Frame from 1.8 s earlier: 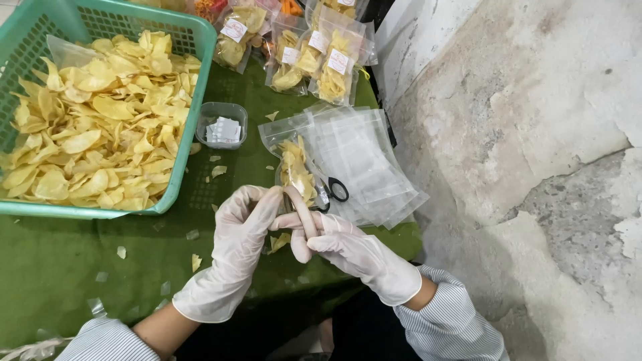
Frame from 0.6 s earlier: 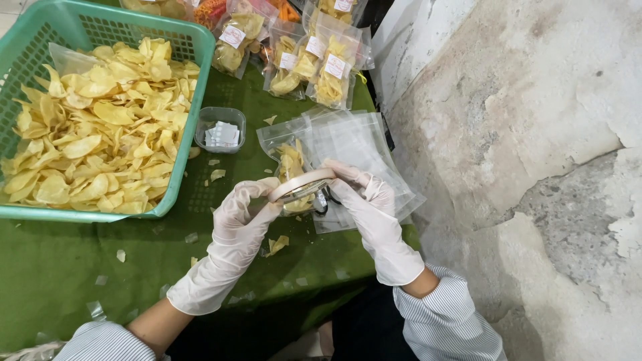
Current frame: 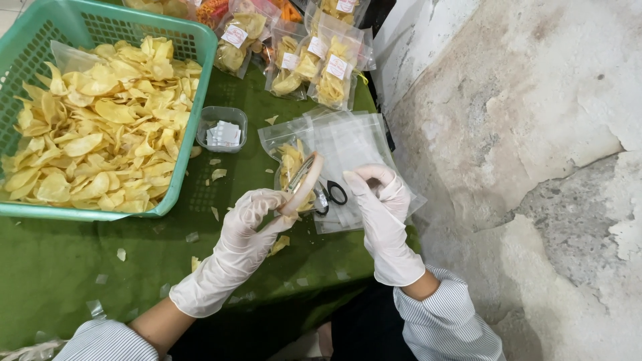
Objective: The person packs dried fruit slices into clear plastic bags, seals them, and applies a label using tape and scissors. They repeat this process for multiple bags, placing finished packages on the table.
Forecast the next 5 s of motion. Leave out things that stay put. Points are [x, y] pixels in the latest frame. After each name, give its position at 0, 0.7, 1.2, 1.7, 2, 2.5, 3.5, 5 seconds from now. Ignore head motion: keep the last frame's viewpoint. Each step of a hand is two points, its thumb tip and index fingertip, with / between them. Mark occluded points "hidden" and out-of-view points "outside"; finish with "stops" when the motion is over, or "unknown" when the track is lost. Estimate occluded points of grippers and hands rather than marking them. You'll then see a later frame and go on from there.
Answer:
roll of clear tape: [301, 185] [294, 190] [296, 192] [297, 192] [300, 198] [296, 199] [299, 204] [281, 194]
left hand: [294, 214]/[281, 210] [299, 213]/[272, 223] [300, 214]/[290, 212] [300, 216]/[291, 213] [304, 225]/[293, 223] [295, 218]/[304, 185] [302, 238]/[311, 229] [303, 234]/[307, 220]
right hand: [348, 174]/[356, 172] [308, 203]/[344, 229] [306, 223]/[310, 213] [305, 208]/[320, 207] [318, 185]/[344, 199] [327, 186]/[353, 200] [314, 200]/[332, 220] [304, 224]/[316, 208]

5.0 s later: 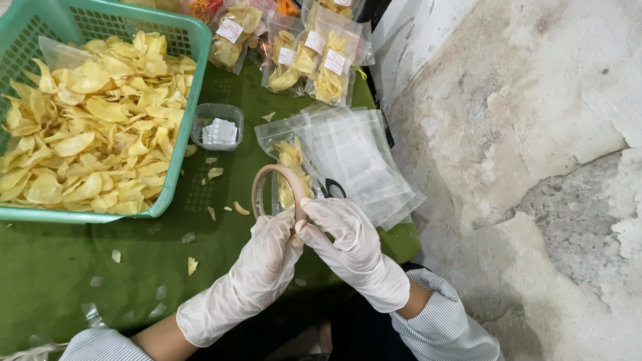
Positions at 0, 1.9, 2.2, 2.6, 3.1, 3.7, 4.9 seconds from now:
roll of clear tape: [278, 195] [280, 195] [305, 214] [303, 221] [308, 230] [304, 220] [311, 171]
left hand: [301, 234]/[306, 220] [295, 225]/[308, 213] [295, 250]/[305, 252] [278, 245]/[305, 235] [285, 258]/[309, 247] [292, 233]/[306, 247] [294, 181]/[297, 188]
right hand: [301, 226]/[314, 209] [299, 226]/[305, 225] [337, 196]/[339, 181] [334, 201]/[311, 201] [335, 204]/[317, 201] [324, 202]/[308, 201] [321, 165]/[317, 159]

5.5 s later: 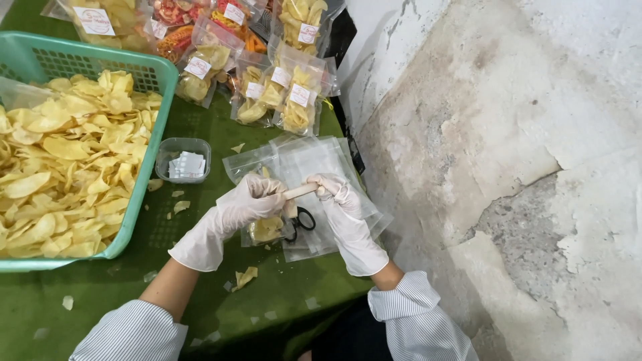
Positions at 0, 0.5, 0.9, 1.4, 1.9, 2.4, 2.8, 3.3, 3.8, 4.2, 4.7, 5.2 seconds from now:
left hand: [285, 198]/[285, 207] [285, 202]/[282, 213] [275, 205]/[288, 213] [284, 203]/[278, 214] [289, 197]/[284, 215] [284, 200]/[277, 214] [281, 200]/[272, 215] [284, 198]/[283, 211] [278, 197]/[281, 212] [291, 201]/[275, 215] [289, 201]/[275, 216] [283, 203]/[281, 214]

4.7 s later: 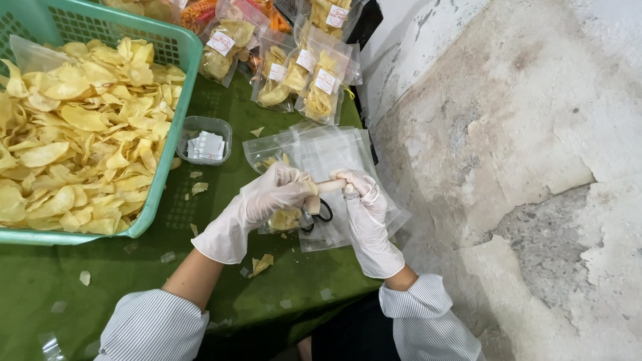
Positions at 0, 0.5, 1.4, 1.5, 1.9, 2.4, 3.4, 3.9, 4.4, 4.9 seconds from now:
roll of clear tape: [326, 187] [323, 187] [189, 122] [187, 119] [180, 119] [181, 116] [212, 124] [244, 144] [246, 145] [250, 144]
left hand: [322, 197]/[307, 211] [310, 197]/[309, 208] [172, 113]/[166, 124] [162, 114]/[152, 130] [148, 115]/[143, 123] [138, 111]/[145, 116] [188, 116]/[186, 122] [238, 121]/[241, 137] [241, 123]/[242, 137] [239, 126]/[247, 138]
right hand: [346, 184]/[339, 176] [344, 184]/[338, 177] [222, 155]/[220, 146] [212, 149]/[211, 140] [202, 141]/[208, 134] [219, 136]/[229, 132] [285, 184]/[290, 179] [284, 190]/[289, 195] [276, 185]/[282, 189] [283, 186]/[289, 187]

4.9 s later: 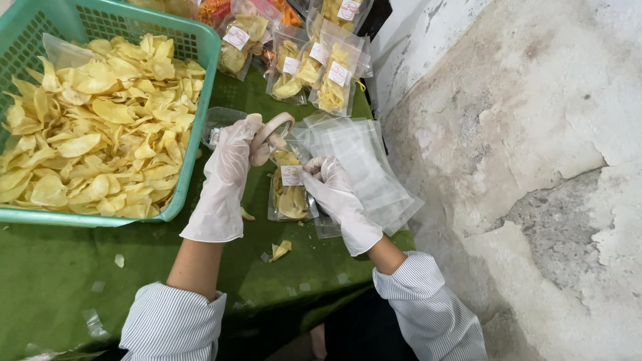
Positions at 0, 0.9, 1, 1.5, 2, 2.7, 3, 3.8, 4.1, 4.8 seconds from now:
roll of clear tape: [272, 133] [298, 118] [301, 123] [317, 134] [313, 136] [317, 144] [319, 167] [282, 170] [262, 178] hidden
left hand: [262, 116]/[268, 128] [326, 156]/[324, 124] [328, 157]/[328, 129] [328, 165]/[335, 143] [323, 173]/[332, 149] [325, 167]/[311, 162] [313, 171]/[314, 154] [283, 162]/[293, 146] [274, 176]/[272, 176] [271, 171]/[259, 178]
right hand: [301, 174]/[306, 176] [347, 158]/[358, 146] [347, 160]/[366, 150] [344, 164]/[354, 160] [343, 154]/[345, 162] [356, 162]/[351, 169] [360, 159]/[362, 166] [331, 170]/[331, 172] [320, 172]/[323, 175] [314, 175]/[314, 174]

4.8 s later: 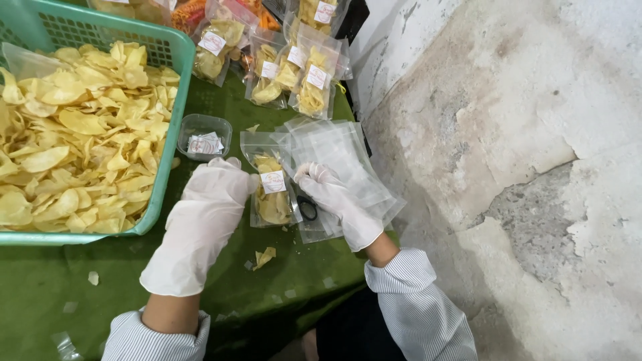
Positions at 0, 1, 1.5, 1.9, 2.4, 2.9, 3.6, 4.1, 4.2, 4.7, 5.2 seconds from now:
roll of clear tape: hidden [193, 192] [191, 194] [193, 190] [196, 191] [196, 192] [195, 190] [190, 186] [191, 185] [200, 184] [204, 183]
left hand: [247, 178]/[235, 186] [211, 188]/[204, 191] [215, 196]/[210, 197] [214, 200]/[210, 199] [215, 205]/[212, 203] [222, 207]/[221, 204] [238, 202]/[239, 197] [241, 206]/[243, 200] [240, 208]/[243, 201] [241, 214]/[245, 206] [240, 215]/[245, 207]
right hand: [294, 179]/[295, 178] [296, 182]/[297, 185] [289, 182]/[293, 185] [307, 183]/[308, 187] [311, 184]/[324, 185] [293, 179]/[295, 180] [300, 178]/[296, 181] [294, 178]/[295, 182] [294, 178]/[297, 183] stops

